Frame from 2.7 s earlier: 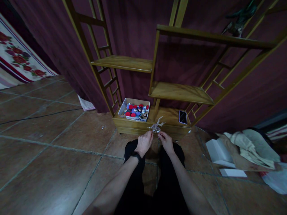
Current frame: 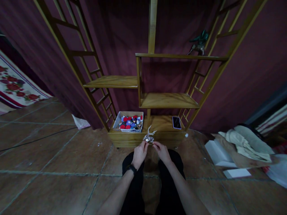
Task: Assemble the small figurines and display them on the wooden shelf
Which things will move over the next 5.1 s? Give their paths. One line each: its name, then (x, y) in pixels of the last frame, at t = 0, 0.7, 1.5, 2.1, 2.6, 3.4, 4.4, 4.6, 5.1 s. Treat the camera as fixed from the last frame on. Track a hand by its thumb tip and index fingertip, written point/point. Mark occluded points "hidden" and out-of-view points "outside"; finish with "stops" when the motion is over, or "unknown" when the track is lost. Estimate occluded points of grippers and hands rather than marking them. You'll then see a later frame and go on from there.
clear glass deer figurine: (149, 138) (149, 140) (160, 139) (163, 138) (161, 135) (159, 122) (186, 46) (184, 32) (171, 40)
left hand: (148, 145)/(148, 144) (148, 148)/(148, 146) (155, 148)/(157, 144) (156, 147)/(159, 142) (156, 142)/(158, 140) (156, 130)/(157, 128) (187, 47)/(183, 50) (185, 33)/(180, 36) (171, 44)/(169, 43)
right hand: (154, 146)/(152, 144) (155, 148)/(152, 145) (162, 147)/(159, 144) (164, 146)/(162, 145) (164, 145)/(162, 143) (168, 133)/(164, 128) (196, 52)/(191, 54) (190, 40)/(188, 42) (177, 47)/(178, 48)

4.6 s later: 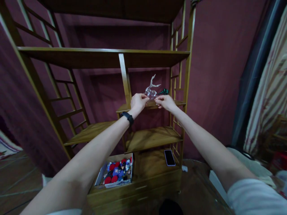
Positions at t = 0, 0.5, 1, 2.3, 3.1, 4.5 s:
clear glass deer figurine: (151, 93) (146, 95) (143, 96) (143, 96) (144, 97) (147, 96)
left hand: (149, 99)/(147, 99) (145, 100)/(143, 99) (142, 101)/(141, 101) (143, 104)/(140, 101) (143, 102)/(140, 101) (110, 170)/(111, 170)
right hand: (154, 101)/(154, 102) (150, 100)/(151, 100) (147, 102)/(147, 100) unknown

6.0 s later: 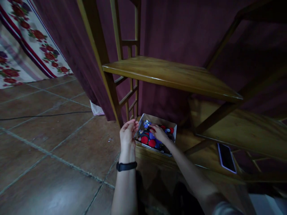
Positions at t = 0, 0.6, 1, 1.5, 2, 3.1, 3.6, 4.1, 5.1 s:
round purple figurine base: (152, 136) (152, 136) (152, 136) (152, 136) (152, 136) (157, 126) (142, 126) (139, 125) (162, 136)
left hand: (135, 122)/(135, 120) (138, 122)/(138, 121) (139, 122)/(138, 121) (141, 121)/(140, 120) (142, 121)/(141, 120) (148, 123)/(148, 123) (143, 124)/(141, 123) (139, 124)/(138, 122) (167, 136)/(166, 136)
right hand: (152, 130)/(149, 126) (150, 179)/(145, 179) (159, 129)/(155, 128) (149, 129)/(148, 126) (153, 125)/(153, 123) (158, 125)/(154, 126) (152, 121)/(149, 123) (143, 128)/(144, 127) (179, 141)/(177, 136)

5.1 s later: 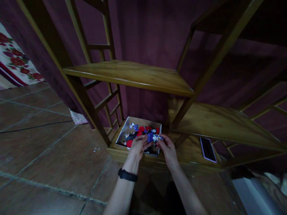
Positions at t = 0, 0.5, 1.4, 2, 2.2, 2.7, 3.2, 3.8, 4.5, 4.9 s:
round purple figurine base: (150, 138) (152, 138) (153, 139) (151, 143) (151, 145) (152, 148) stops
small purple and white character figurine: (157, 138) (158, 138) (158, 139) (156, 142) (156, 144) (157, 146) (156, 141) stops
left hand: (149, 137)/(149, 137) (154, 137)/(153, 137) (155, 138)/(153, 139) (154, 140)/(151, 141) (153, 142)/(151, 144) (154, 145)/(150, 145) (153, 141)/(150, 141) stops
right hand: (160, 140)/(159, 135) (160, 140)/(160, 135) (158, 141)/(158, 137) (157, 143)/(154, 139) (156, 145)/(153, 142) (157, 148)/(153, 145) (156, 145)/(156, 137) stops

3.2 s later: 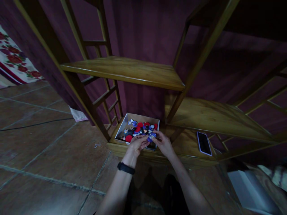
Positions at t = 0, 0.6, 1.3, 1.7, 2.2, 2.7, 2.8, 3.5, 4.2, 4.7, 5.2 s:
left hand: (149, 136)/(147, 136) (150, 138)/(148, 137) (150, 137)/(148, 136) (150, 137)/(148, 136) (148, 136)/(146, 134) (148, 138)/(147, 136) (149, 139)/(147, 137) (154, 142)/(151, 136) (154, 145)/(150, 140) (153, 142)/(149, 134) (152, 144)/(152, 136)
right hand: (153, 139)/(152, 132) (153, 139)/(151, 134) (153, 139)/(153, 133) (152, 139)/(152, 134) (152, 140)/(153, 132) (154, 138)/(153, 138) (155, 138)/(154, 139) (155, 139)/(154, 135) (152, 142)/(152, 140) (155, 140)/(154, 135) (154, 140)/(153, 136)

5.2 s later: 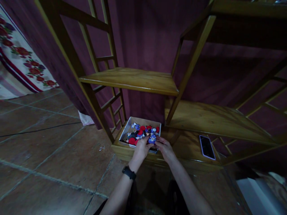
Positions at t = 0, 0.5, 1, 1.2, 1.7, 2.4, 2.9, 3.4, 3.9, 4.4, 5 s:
round purple figurine base: (152, 142) (153, 143) (150, 143) (151, 144) (153, 145) (157, 148) (156, 151) (155, 154) (152, 145) (149, 145) (150, 149)
small purple and white character figurine: (153, 137) (154, 139) (151, 139) (152, 140) (153, 139) (157, 143) (156, 145) (155, 148) (154, 142) (150, 140) (151, 144)
left hand: (154, 146)/(153, 138) (153, 146)/(152, 137) (152, 146)/(152, 145) (154, 147)/(153, 145) (155, 148)/(154, 144) (159, 150)/(159, 148) (159, 153)/(158, 151) (157, 156)/(157, 153) (153, 147)/(150, 140) (149, 144)/(147, 140) (150, 146)/(148, 146)
right hand: (155, 141)/(155, 138) (156, 143)/(155, 139) (155, 143)/(155, 139) (156, 144)/(156, 140) (156, 145)/(157, 140) (161, 148)/(162, 143) (160, 150)/(160, 144) (159, 153)/(158, 146) (153, 148)/(153, 143) (152, 144)/(152, 140) (152, 147)/(154, 145)

